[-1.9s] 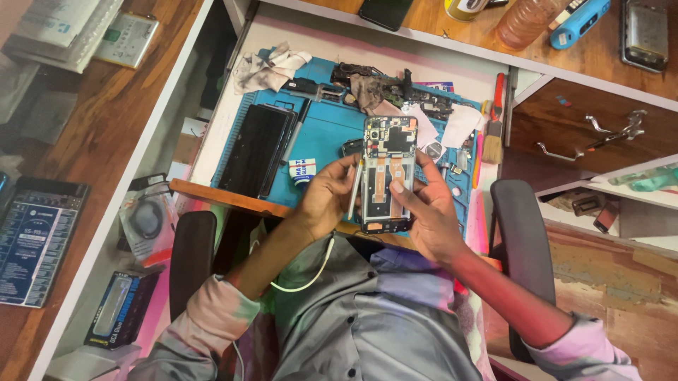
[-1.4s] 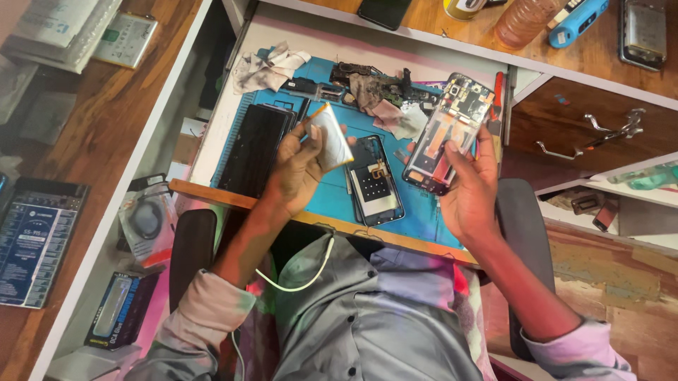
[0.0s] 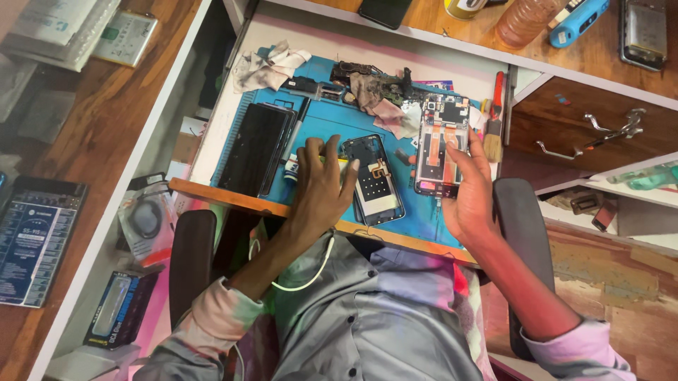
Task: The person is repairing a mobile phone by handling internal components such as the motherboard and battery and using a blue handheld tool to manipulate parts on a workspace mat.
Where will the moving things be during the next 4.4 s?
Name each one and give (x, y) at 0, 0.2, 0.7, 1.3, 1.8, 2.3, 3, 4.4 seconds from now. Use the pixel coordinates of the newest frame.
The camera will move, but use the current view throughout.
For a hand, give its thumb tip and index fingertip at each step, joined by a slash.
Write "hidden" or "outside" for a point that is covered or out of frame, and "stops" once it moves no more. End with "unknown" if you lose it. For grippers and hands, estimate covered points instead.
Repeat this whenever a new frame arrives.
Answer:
silver and yellow phone battery: (339, 167) (334, 163) hidden hidden (328, 179) (328, 179) (328, 179) hidden
phone body with motherboard and orange flex cables: (442, 145) (442, 145) (427, 154) (417, 162) (431, 157) (444, 157) (436, 151) (417, 163)
silver-edged phone midframe: (374, 180) (374, 180) (374, 180) (379, 183) (386, 177) (389, 183) (385, 165) (363, 144)
left hand: (353, 166)/(336, 138) (346, 165)/(331, 140) (361, 172)/(342, 151) (374, 180)/(372, 165) (401, 216)/(393, 170) (396, 213)/(390, 177) (400, 192)/(383, 165) (328, 141)/(351, 132)
right hand: (451, 146)/(448, 122) (451, 146)/(450, 121) (429, 159)/(434, 134) (418, 165)/(425, 141) (428, 162)/(435, 137) (438, 158)/(447, 137) (445, 158)/(445, 126) (429, 154)/(421, 144)

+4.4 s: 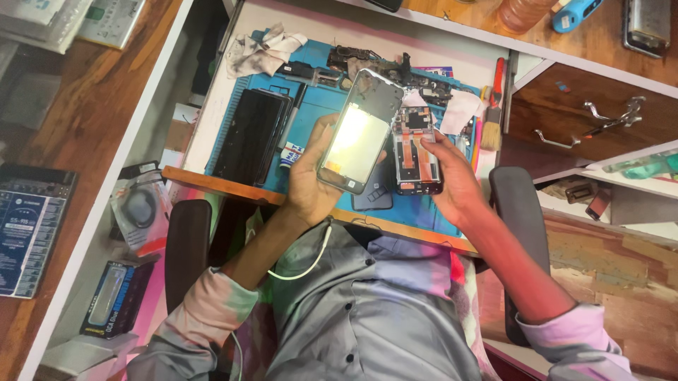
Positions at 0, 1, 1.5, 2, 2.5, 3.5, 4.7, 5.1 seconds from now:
phone body with motherboard and orange flex cables: (416, 150) (413, 154) (392, 170) (366, 179) stops
silver-edged phone midframe: (360, 131) (363, 129) (355, 139) (363, 150) (349, 159) (315, 146) (309, 145) (306, 142)
blue handheld rotary tool: (576, 12) (576, 12) (576, 12) (576, 12) (576, 26) (359, 276) stops
left hand: (324, 129)/(348, 119) (336, 139)/(343, 123) (332, 138)/(341, 122) (343, 166)/(335, 88) (325, 137)/(354, 105) (281, 131)/(299, 94) (269, 129)/(292, 90) (262, 122)/(303, 92)
right hand: (427, 142)/(419, 132) (424, 144)/(415, 134) (391, 167)/(391, 143) (402, 167)/(400, 153) (590, 8)/outside (369, 260)/(346, 226) (358, 255)/(337, 232) (356, 259)/(338, 238)

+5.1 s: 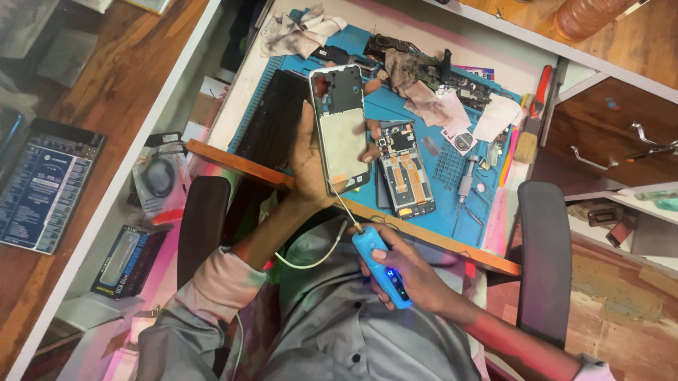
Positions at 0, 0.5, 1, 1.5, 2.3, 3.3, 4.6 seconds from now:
silver-edged phone midframe: (341, 129) (351, 135) (348, 136) (372, 154) (366, 154) (372, 158) (345, 136)
blue handheld rotary tool: (382, 267) (385, 263) (379, 268) (392, 256) (387, 265) (387, 265) (378, 271)
left hand: (301, 104)/(346, 78) (314, 118)/(343, 79) (306, 117)/(332, 72) (336, 136)/(364, 91) (330, 141)/(344, 90) (325, 141)/(366, 91) (297, 111)/(331, 69)
right hand: (375, 253)/(358, 230) (379, 249)/(357, 226) (372, 255)/(356, 233) (387, 242)/(365, 218) (378, 251)/(358, 231) (378, 254)/(356, 246) (367, 259)/(352, 258)

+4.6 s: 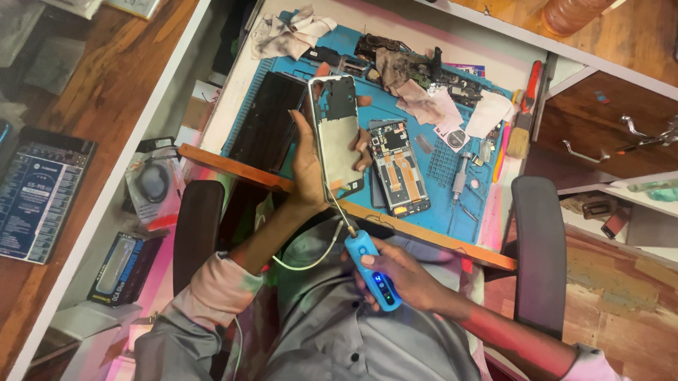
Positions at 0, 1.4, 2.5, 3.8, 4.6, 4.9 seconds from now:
silver-edged phone midframe: (337, 137) (339, 138) (332, 127) (355, 158) stops
blue handheld rotary tool: (373, 271) (374, 264) (373, 269) (388, 261) (384, 258) (382, 257)
left hand: (288, 113)/(321, 69) (299, 110)/(327, 71) (294, 98)/(321, 62) (355, 116)/(388, 122) stops
right hand: (363, 258)/(349, 258) (365, 253)/(348, 250) (363, 259)/(350, 257) (371, 261)/(371, 258) stops

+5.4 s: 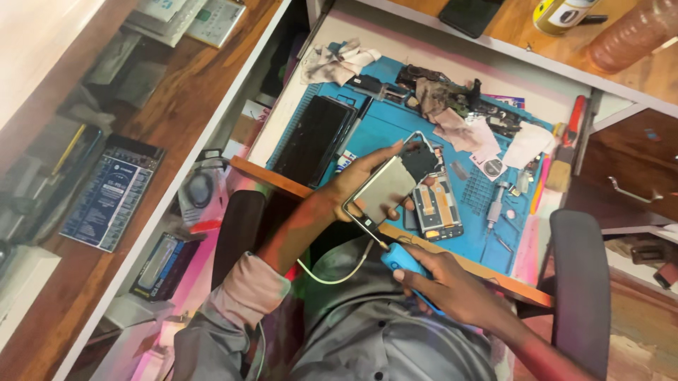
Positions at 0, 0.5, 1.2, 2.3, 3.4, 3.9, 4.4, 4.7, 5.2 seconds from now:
silver-edged phone midframe: (391, 182) (383, 168) (371, 164) (360, 152) (344, 165) (345, 180) stops
blue handheld rotary tool: (413, 277) (400, 274) (409, 256) (412, 260) (426, 247) (423, 245) stops
left hand: (394, 143)/(423, 148) (377, 124)/(421, 145) (359, 121)/(402, 137) (329, 117)/(391, 119) (399, 177)/(375, 140) (403, 177)/(380, 149) (404, 176)/(398, 147) (406, 172)/(403, 154) (404, 169)/(381, 140)
right hand: (393, 275)/(393, 273) (381, 281)/(375, 263) (390, 259)/(385, 236) (393, 255)/(393, 253) (423, 225)/(408, 218) (418, 226)/(403, 213) (418, 224)/(403, 215) (420, 224)/(408, 208) (418, 221)/(407, 208)

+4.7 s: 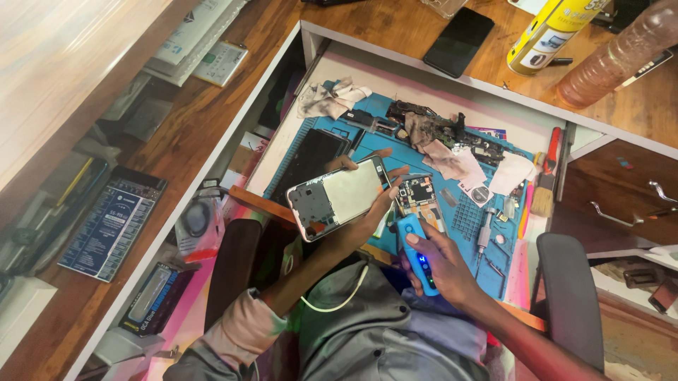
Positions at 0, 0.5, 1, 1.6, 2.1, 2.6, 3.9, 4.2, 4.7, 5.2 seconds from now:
silver-edged phone midframe: (339, 198) (336, 198) (331, 201) (335, 204) (330, 199) (324, 197) (334, 193) (335, 187) (339, 166) (348, 177)
blue handheld rotary tool: (418, 254) (418, 253) (414, 256) (416, 252) (415, 252) (416, 253) (420, 249) (425, 247) (431, 243) (428, 241)
left hand: (395, 189)/(390, 173) (392, 186)/(369, 161) (386, 189)/(379, 165) (392, 192)/(364, 165) (386, 183)/(358, 153) (379, 181)/(354, 148) (389, 186)/(384, 141) (385, 186)/(389, 145) (378, 179)/(399, 154) (395, 189)/(392, 131)
right hand: (411, 237)/(399, 225) (410, 236)/(399, 225) (405, 239)/(396, 220) (409, 236)/(397, 217) (408, 238)/(397, 223) (408, 239)/(396, 234) (413, 236)/(402, 219) (416, 234)/(406, 225) (417, 231)/(415, 229) (415, 239)/(414, 213)

